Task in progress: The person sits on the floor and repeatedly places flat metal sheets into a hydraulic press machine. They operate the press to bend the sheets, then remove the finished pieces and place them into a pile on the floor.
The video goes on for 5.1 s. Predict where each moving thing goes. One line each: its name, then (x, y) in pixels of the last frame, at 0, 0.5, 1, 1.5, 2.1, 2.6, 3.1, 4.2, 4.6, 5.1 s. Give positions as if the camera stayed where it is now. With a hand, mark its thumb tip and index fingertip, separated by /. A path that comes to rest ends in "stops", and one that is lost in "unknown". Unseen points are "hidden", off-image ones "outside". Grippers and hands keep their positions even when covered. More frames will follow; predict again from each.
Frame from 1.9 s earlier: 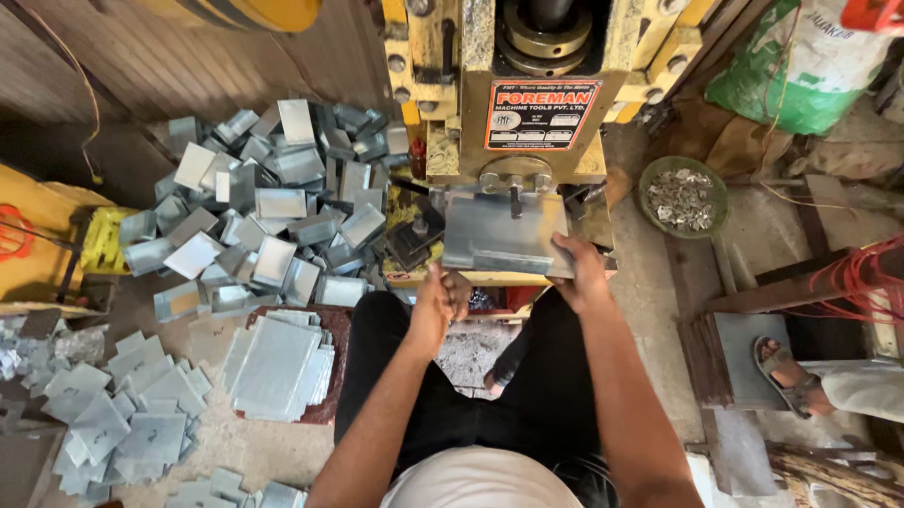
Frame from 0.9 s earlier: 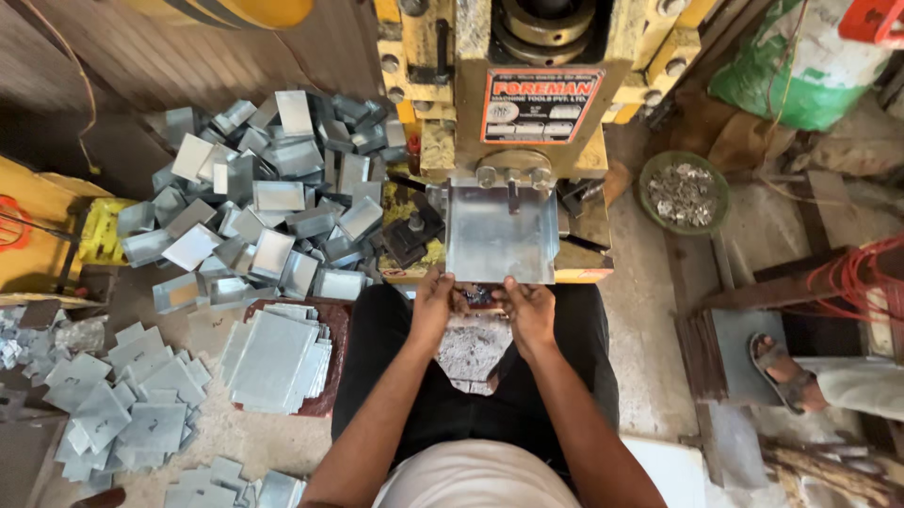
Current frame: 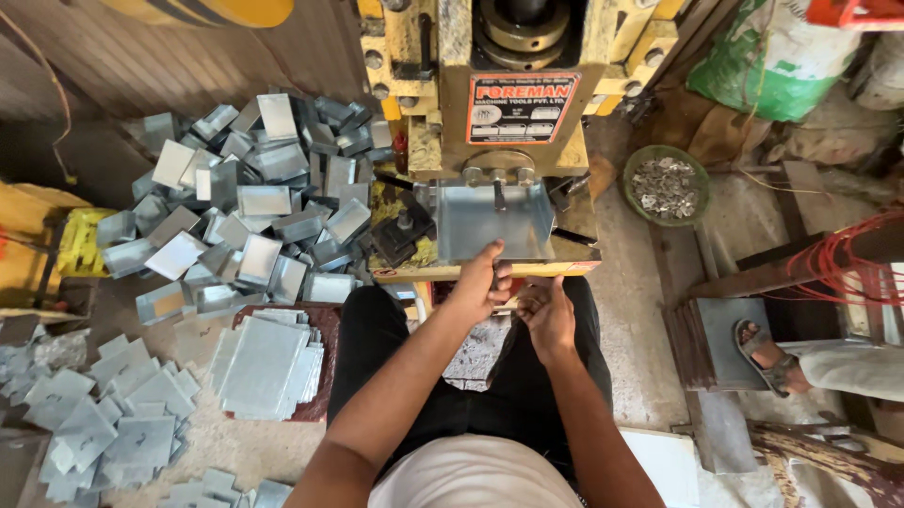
galvanized metal sheet: (493, 226) (483, 312) (495, 218) (499, 215) (498, 210) (518, 231) (455, 269) hidden hidden (330, 126)
galvanized metal sheet: (263, 365) (263, 365) (263, 365) (263, 365) (263, 365) (263, 365) (263, 365) (263, 365) (264, 377) (264, 310)
left hand: (501, 238)/(507, 248) (438, 318)/(433, 333) (467, 280)/(438, 240) (451, 254)/(440, 227) (451, 251)/(428, 227) (460, 293)/(460, 262) (406, 304)/(406, 297) (339, 383)/(331, 369) (270, 407)/(242, 435) (270, 351)/(270, 354)
right hand: (562, 280)/(532, 282) (542, 270)/(513, 254) (510, 270)/(550, 240) (526, 251)/(552, 229) (523, 247)/(554, 221) (551, 265)/(572, 233) (514, 343)/(509, 294) (480, 353)/(470, 341) (485, 347)/(475, 340) (480, 339)/(469, 335)

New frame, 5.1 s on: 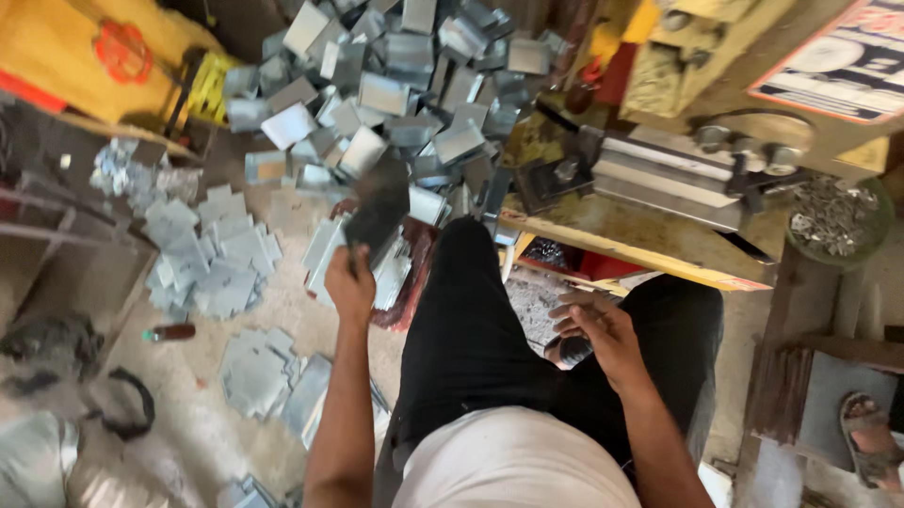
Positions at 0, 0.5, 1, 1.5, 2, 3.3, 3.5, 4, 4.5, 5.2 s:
galvanized metal sheet: (376, 209) (615, 275) (647, 219) (650, 206) (663, 194) (654, 209) (655, 206) (651, 203) (651, 200) (642, 195)
left hand: (360, 248)/(359, 251) (535, 255)/(561, 245) (557, 225)/(561, 230) (552, 215)/(568, 221) (528, 203)/(562, 226) (565, 235)/(572, 227) (567, 230)/(578, 220) (545, 209)/(565, 225) (538, 209)/(568, 226) (573, 223)/(579, 214)
right hand: (577, 310)/(562, 302) (650, 309)/(629, 287) (677, 272)/(672, 245) (700, 253)/(702, 230) (757, 248)/(702, 225) (683, 270)/(693, 245) (686, 266)/(701, 241) (756, 258)/(703, 229) (745, 225)/(698, 219) (630, 250)/(621, 253)

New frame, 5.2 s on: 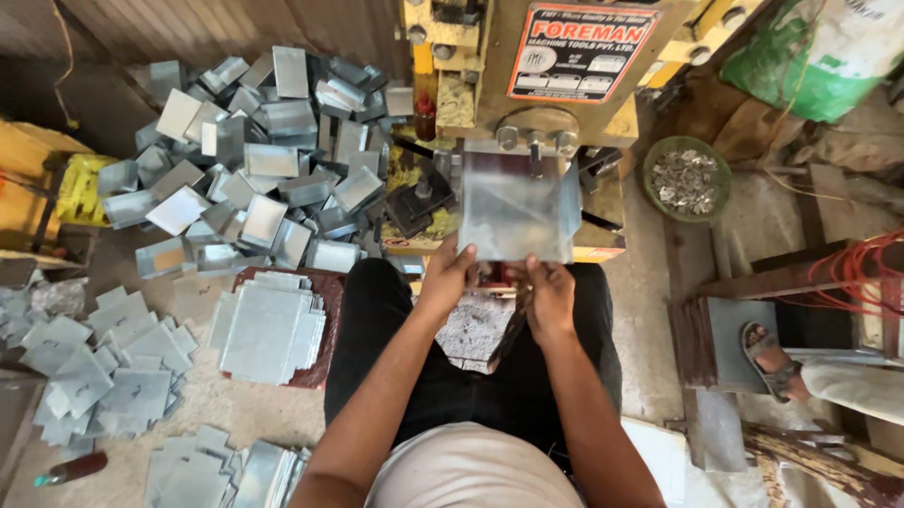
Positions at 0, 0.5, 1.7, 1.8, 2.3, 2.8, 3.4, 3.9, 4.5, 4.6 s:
galvanized metal sheet: (517, 207) (516, 203) (515, 206) (512, 203) (514, 186) (525, 193) (495, 272) (215, 122) hidden hidden
left hand: (472, 245)/(477, 235) (488, 292)/(500, 284) (478, 254)/(461, 216) (479, 254)/(454, 214) (468, 223)/(451, 191) (486, 218)/(461, 182) (454, 298)/(451, 296) (313, 263)/(290, 246) (290, 350)/(247, 362) (263, 360)/(237, 390)
right hand: (530, 256)/(524, 261) (529, 252)/(526, 254) (544, 252)/(588, 209) (530, 245)/(574, 203) (537, 226)/(572, 193) (540, 231)/(584, 198) (530, 285)/(551, 254) (463, 335)/(453, 315) (486, 309)/(478, 303) (485, 310)/(477, 305)

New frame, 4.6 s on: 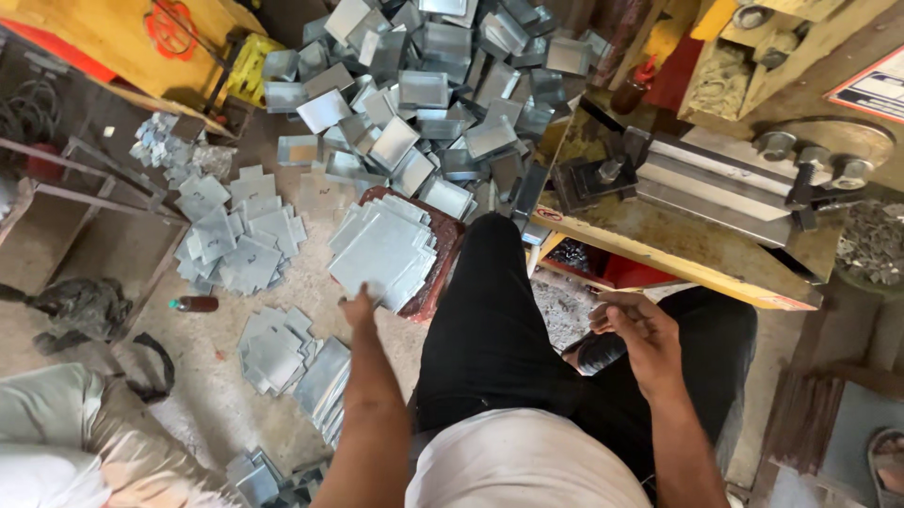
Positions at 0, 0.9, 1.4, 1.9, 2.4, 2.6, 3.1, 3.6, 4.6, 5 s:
galvanized metal sheet: (379, 254) (654, 304) (689, 232) (691, 222) (710, 198) (695, 203) (686, 219) (699, 212) (751, 228) (696, 203)
left hand: (364, 273)/(333, 291) (579, 284)/(606, 277) (602, 248)/(599, 244) (592, 222)/(606, 219) (580, 206)/(623, 224) (598, 203)/(641, 204) (625, 255)/(633, 238) (595, 237)/(606, 245) (641, 251)/(649, 250) (610, 226)/(620, 212)
right hand: (613, 311)/(603, 303) (698, 341)/(681, 302) (722, 281)/(737, 255) (764, 270)/(749, 244) (813, 257)/(754, 242) (781, 232)/(762, 235) (725, 350)/(714, 340) (733, 285)/(751, 259) (783, 266)/(784, 248) (682, 265)/(676, 263)

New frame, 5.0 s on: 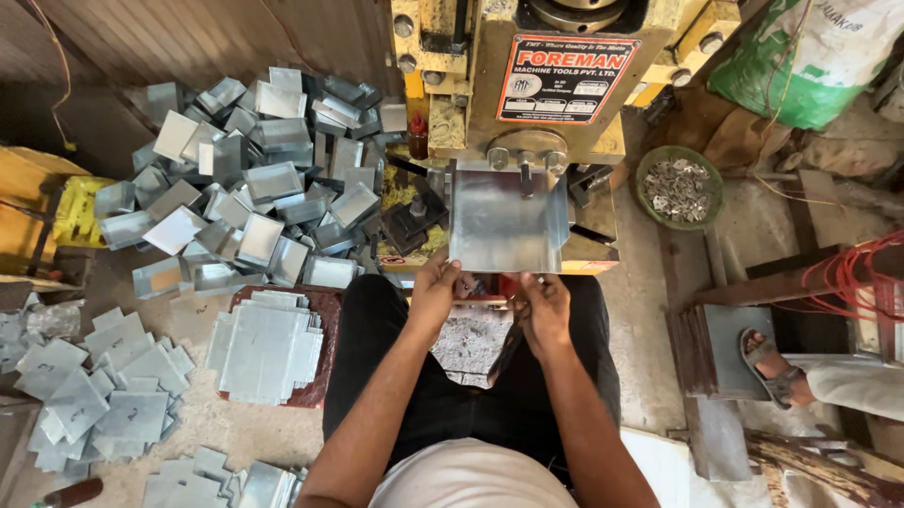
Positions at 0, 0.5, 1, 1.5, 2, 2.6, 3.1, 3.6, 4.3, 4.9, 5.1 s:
galvanized metal sheet: (507, 222) (508, 222) (498, 221) (509, 215) (507, 202) (511, 209) (523, 259) (283, 135) (277, 123) stops
left hand: (458, 261)/(464, 245) (488, 308)/(499, 305) (500, 256)/(503, 282) (463, 262)/(457, 235) (462, 244)/(448, 211) (472, 242)/(442, 209) (442, 287)/(459, 309) (283, 258)/(287, 242) (317, 350)/(313, 345) (272, 378)/(247, 412) (273, 379)/(254, 411)
right hand: (525, 272)/(522, 271) (528, 267)/(531, 257) (587, 260)/(545, 256) (536, 262)/(572, 228) (533, 247)/(564, 214) (529, 240)/(569, 206) (567, 279)/(590, 259) (465, 334)/(455, 298) (476, 337)/(468, 321) stops

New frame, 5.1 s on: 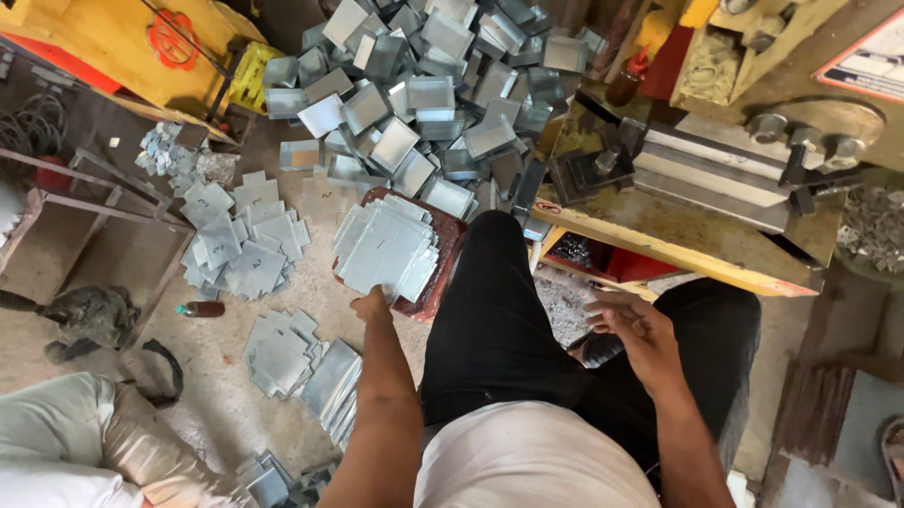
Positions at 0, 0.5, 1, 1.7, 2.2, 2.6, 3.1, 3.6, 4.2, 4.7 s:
galvanized metal sheet: (381, 250) (387, 248) (382, 261) (522, 244) (688, 234) (695, 213) (699, 210) (722, 205) (678, 206) (696, 196)
left hand: (380, 276)/(355, 297) (435, 298)/(431, 259) (377, 274)/(343, 278) (472, 277)/(492, 264) (583, 224)/(591, 229) (596, 227)/(600, 232) (590, 205)/(611, 215) (587, 205)/(630, 208) (610, 220)/(609, 204) (599, 212)/(613, 211)
right hand: (609, 312)/(599, 298) (616, 312)/(605, 299) (612, 310)/(603, 297) (650, 289)/(602, 287) (703, 291)/(709, 259) (736, 259)/(757, 234) (785, 254)/(759, 229) (780, 239)/(779, 223) (725, 274)/(756, 250) (742, 259)/(748, 236)

